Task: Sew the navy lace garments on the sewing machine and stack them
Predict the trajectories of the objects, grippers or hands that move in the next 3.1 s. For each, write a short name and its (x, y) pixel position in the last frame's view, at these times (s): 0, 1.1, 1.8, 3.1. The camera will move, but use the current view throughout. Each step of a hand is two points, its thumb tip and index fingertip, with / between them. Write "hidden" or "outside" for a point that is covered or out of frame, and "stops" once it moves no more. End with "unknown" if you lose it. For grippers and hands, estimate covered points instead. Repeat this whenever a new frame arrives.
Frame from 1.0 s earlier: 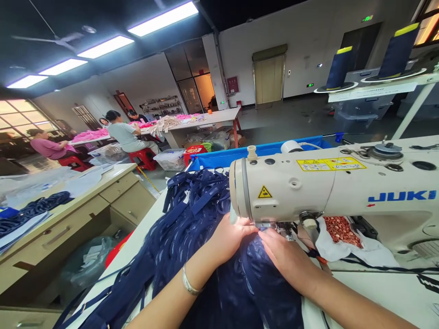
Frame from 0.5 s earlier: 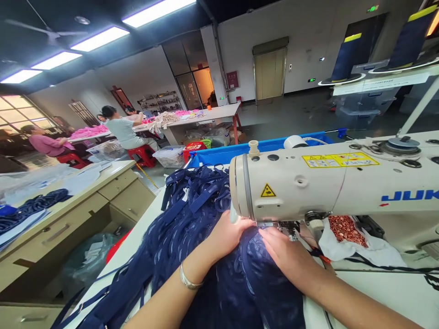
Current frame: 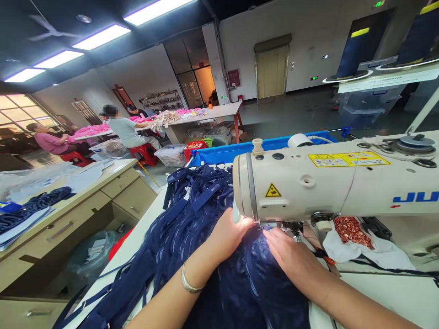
navy lace garment: (264, 267) (268, 276) (269, 276) (267, 272)
left hand: (254, 225)/(259, 225) (254, 245)/(262, 235) (256, 245)/(260, 234) (254, 239)/(263, 232)

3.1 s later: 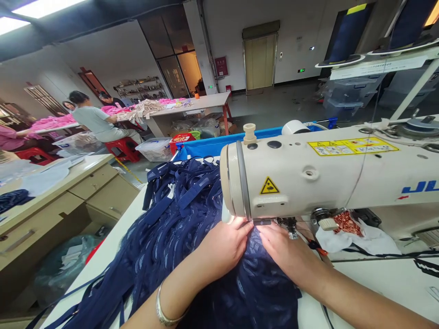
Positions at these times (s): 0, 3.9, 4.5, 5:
navy lace garment: hidden outside outside (175, 291)
left hand: (247, 236)/(256, 228) outside/(84, 293) outside/(46, 319) (104, 233)/(125, 218)

